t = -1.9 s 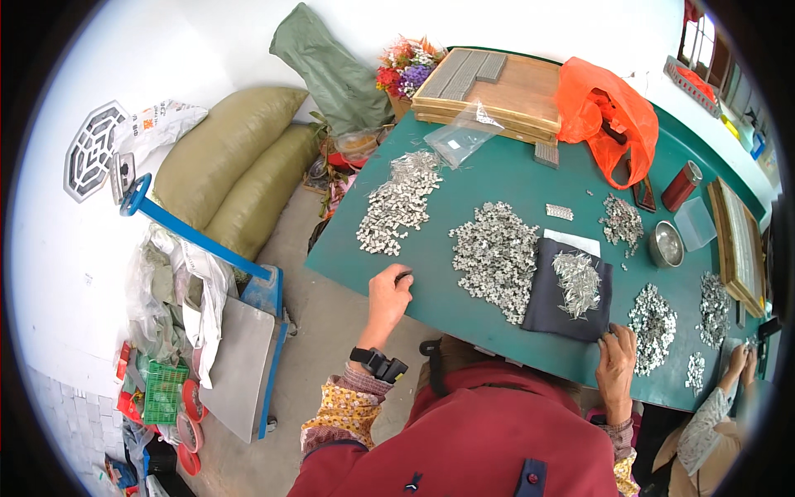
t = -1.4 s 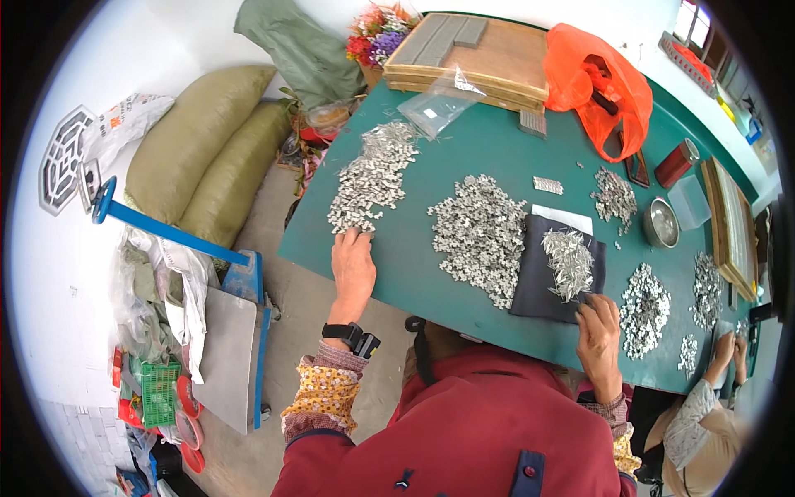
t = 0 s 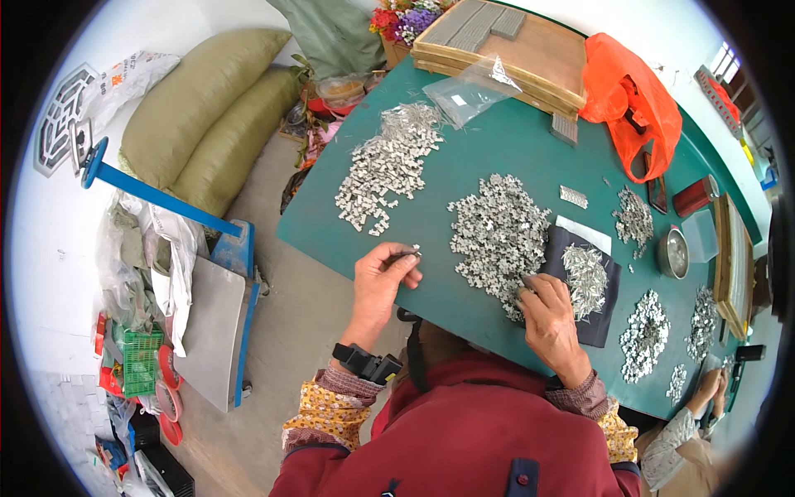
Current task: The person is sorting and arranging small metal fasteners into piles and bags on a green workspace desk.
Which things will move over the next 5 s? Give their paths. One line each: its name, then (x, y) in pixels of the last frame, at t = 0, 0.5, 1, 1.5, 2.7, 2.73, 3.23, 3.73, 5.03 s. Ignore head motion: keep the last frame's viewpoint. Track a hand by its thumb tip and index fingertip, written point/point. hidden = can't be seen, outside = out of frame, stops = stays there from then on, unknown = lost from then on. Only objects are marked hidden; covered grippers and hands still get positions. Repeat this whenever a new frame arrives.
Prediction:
metal watch band segment: (404, 255) (409, 266) (404, 266) (423, 276) (491, 283) (492, 284) (461, 283) (457, 293) (455, 297)
left hand: (412, 258)/(414, 252) (415, 270)/(416, 264) (411, 270)/(414, 262) (431, 284)/(435, 270) (501, 287)/(504, 281) (501, 288)/(504, 282) (467, 290)/(471, 282) (463, 297)/(469, 291) (464, 301)/(467, 297)
right hand: (525, 304)/(523, 292) (488, 295)/(482, 282) (511, 297)/(510, 288) (489, 307)/(489, 302) (512, 288)/(517, 285) (511, 290)/(516, 286) (519, 315)/(521, 308) (508, 312)/(507, 302) (491, 317)/(493, 306)

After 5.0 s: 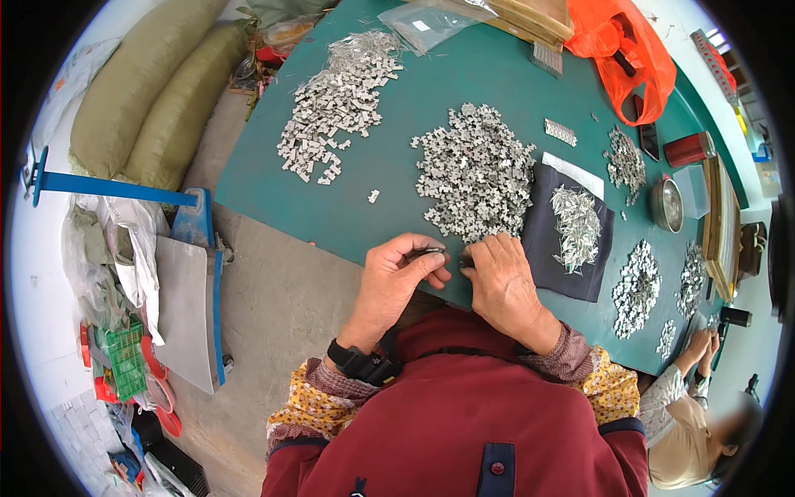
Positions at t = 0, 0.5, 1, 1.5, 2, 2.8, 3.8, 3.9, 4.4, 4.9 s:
metal watch band segment: (427, 251) (433, 248) (478, 227) (462, 227) (437, 249) (434, 249) (434, 251) (436, 251) (467, 240) (532, 233)
left hand: (438, 255)/(442, 249) (445, 251)/(450, 248) (489, 232)/(493, 226) (469, 230)/(473, 229) (444, 255)/(447, 245) (440, 255)/(445, 246) (443, 257)/(447, 250) (443, 257)/(447, 251) (474, 245)/(477, 242) (538, 240)/(536, 234)
right hand: (471, 271)/(472, 259) (474, 259)/(475, 249) (507, 238)/(513, 226) (517, 255)/(519, 246) (488, 269)/(495, 262) (499, 283)/(503, 275) (494, 277)/(496, 271) (491, 277)/(492, 271) (505, 247)/(510, 236) (547, 244)/(550, 241)

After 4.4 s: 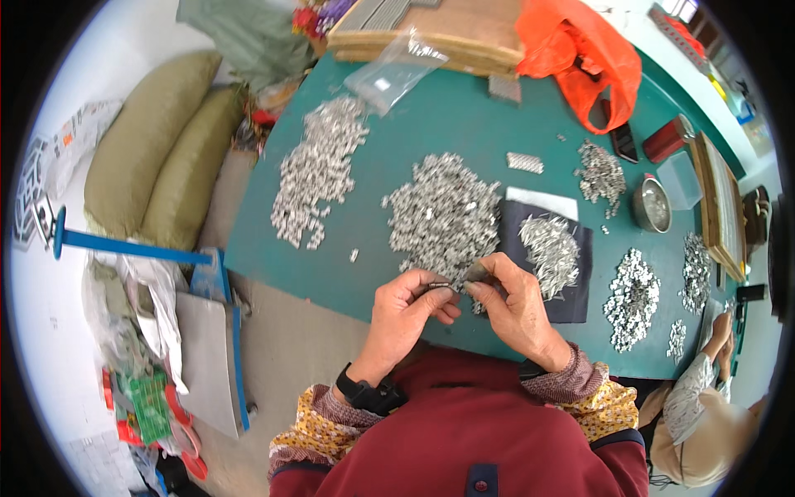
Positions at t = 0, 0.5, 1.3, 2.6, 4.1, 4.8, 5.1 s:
metal watch band segment: (439, 286) (495, 271) (503, 298) (413, 296) (448, 298) (482, 287) (494, 289)
left hand: (444, 290)/(449, 286) (500, 277)/(499, 271) (507, 306)/(509, 297) (422, 299)/(425, 295) (452, 301)/(454, 298) (488, 292)/(490, 289) (503, 295)/(508, 288)
right hand: (474, 287)/(476, 277) (513, 279)/(516, 275) (517, 309)/(526, 301) (482, 314)/(468, 301) (477, 300)/(474, 291) (503, 292)/(505, 287) (515, 295)/(519, 293)

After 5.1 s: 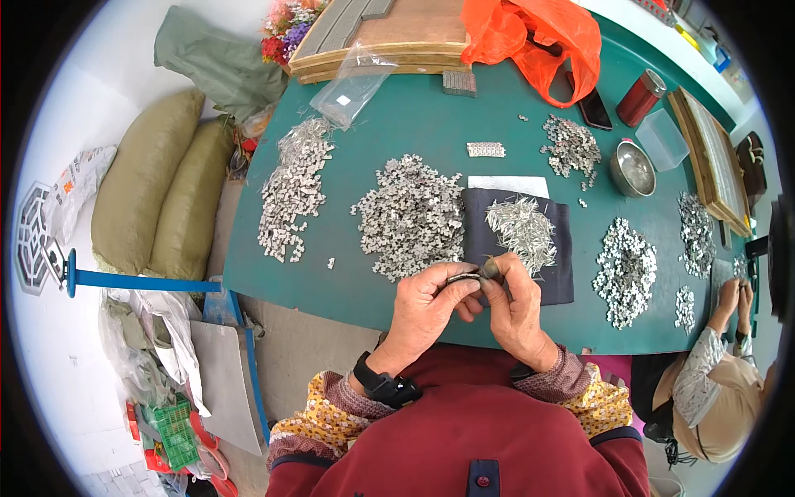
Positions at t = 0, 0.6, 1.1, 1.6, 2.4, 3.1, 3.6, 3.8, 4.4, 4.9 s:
metal watch band segment: (462, 277) (444, 271) (425, 284) (419, 281) (463, 263) (480, 270) (485, 270) (490, 271) (489, 274) (478, 270)
left hand: (470, 282)/(476, 275) (455, 275)/(458, 275) (436, 287)/(440, 284) (431, 283)/(434, 280) (473, 266)/(476, 265) (490, 274)/(492, 275) (493, 273)/(495, 274) (497, 275)/(499, 276) (492, 278)/(495, 281) (483, 275)/(484, 275)
right hand: (486, 281)/(488, 278) (544, 277)/(534, 260) (510, 278)/(496, 252) (504, 260)/(501, 248) (484, 258)/(486, 255) (499, 266)/(503, 263) (502, 269)/(507, 266) (511, 273)/(515, 264) (504, 298)/(513, 268) (490, 299)/(495, 267)

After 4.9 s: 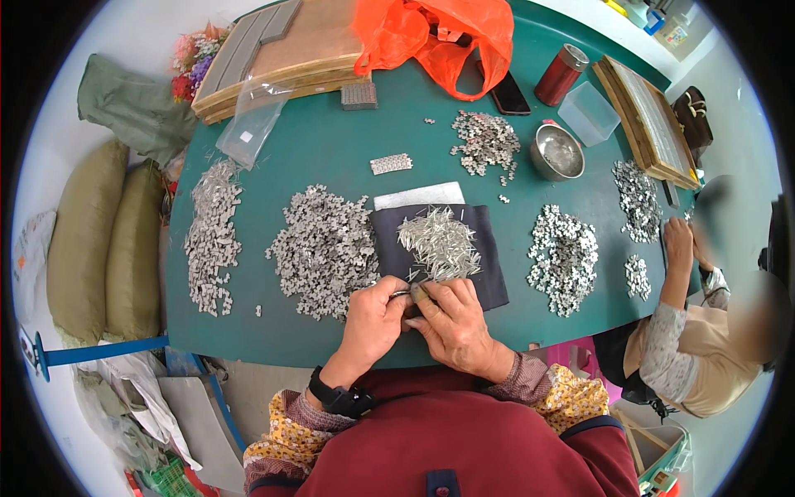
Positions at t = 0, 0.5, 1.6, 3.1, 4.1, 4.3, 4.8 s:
metal watch band segment: (401, 293) (362, 306) (378, 308) (383, 299) (439, 286) (436, 286) (432, 287)
left hand: (408, 297)/(410, 296) (370, 308)/(375, 306) (387, 311)/(391, 310) (392, 302)/(397, 300) (448, 290)/(451, 287) stops
right hand: (419, 320)/(416, 290) (430, 282)/(426, 269) (441, 267)/(429, 256) (442, 247)/(440, 240) (455, 273)/(452, 275) (455, 272)/(453, 274) (448, 278)/(448, 278)

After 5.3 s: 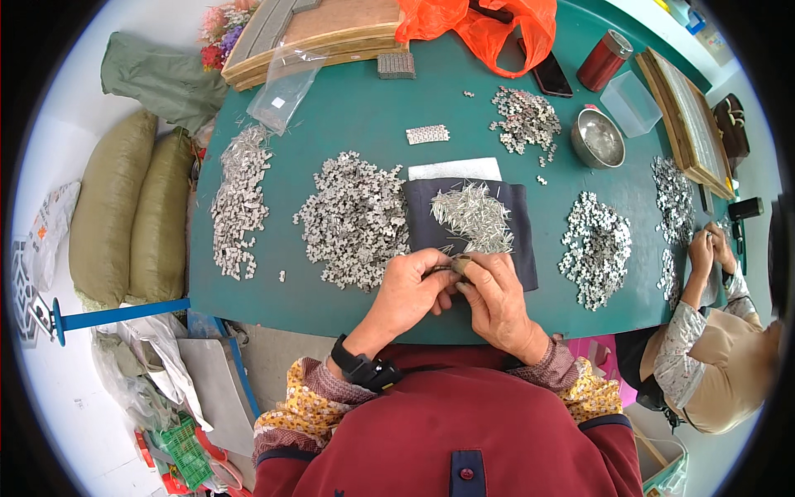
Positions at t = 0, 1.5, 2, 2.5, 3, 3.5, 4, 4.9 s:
metal watch band segment: (441, 267) (447, 266) (455, 268) (450, 268) (447, 267) (441, 267) (422, 269) (422, 279)
left hand: (453, 273)/(458, 275) (461, 270)/(465, 269) (467, 271)/(472, 271) (463, 270)/(466, 274) (459, 268)/(463, 275) (454, 277)/(458, 281) (431, 273)/(435, 276) (429, 285)/(434, 285)
right hand: (465, 283)/(463, 265) (466, 252)/(464, 245) (471, 256)/(467, 255) (467, 256)/(462, 254) (465, 257)/(461, 254) (467, 281)/(464, 262) (467, 261)/(460, 245) (456, 269)/(432, 253)

